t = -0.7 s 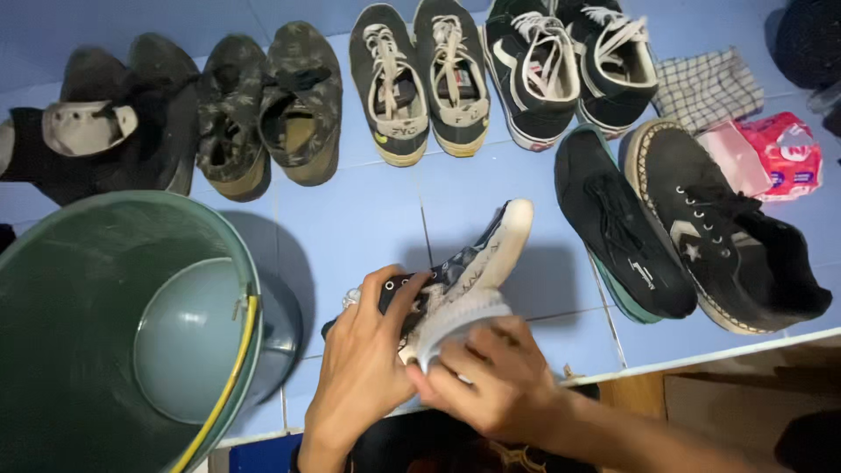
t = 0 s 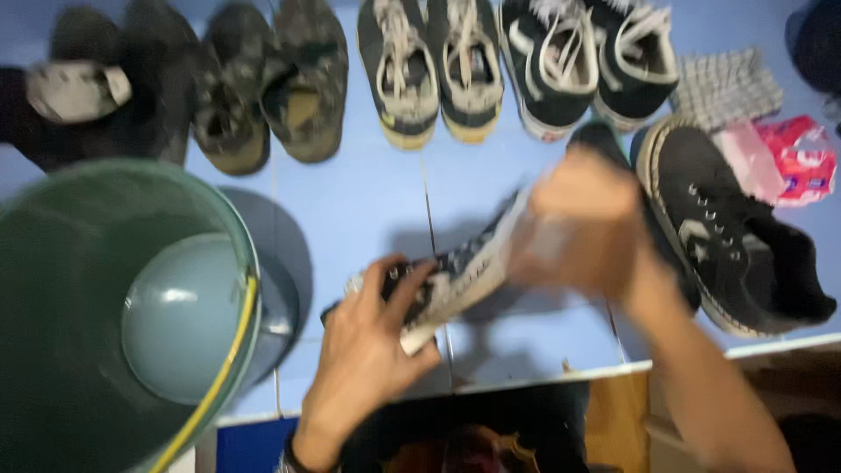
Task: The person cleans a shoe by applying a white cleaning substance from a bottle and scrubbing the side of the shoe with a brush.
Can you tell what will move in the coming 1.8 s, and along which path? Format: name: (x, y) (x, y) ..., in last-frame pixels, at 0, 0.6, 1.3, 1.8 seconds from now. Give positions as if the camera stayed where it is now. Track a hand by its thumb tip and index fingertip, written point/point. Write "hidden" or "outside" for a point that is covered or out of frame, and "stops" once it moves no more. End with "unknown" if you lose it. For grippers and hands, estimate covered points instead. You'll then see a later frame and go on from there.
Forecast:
black canvas sneaker with white sole: (447, 282) (448, 283) (452, 282) (451, 305)
white scrub brush: (532, 234) (538, 220) (559, 185) (545, 255)
left hand: (430, 352)/(432, 270) (430, 353)/(433, 271) (430, 361)/(436, 276) (444, 381)/(462, 302)
right hand: (507, 258)/(526, 254) (508, 236)/(544, 232) (552, 176)/(587, 192) (516, 263)/(545, 269)

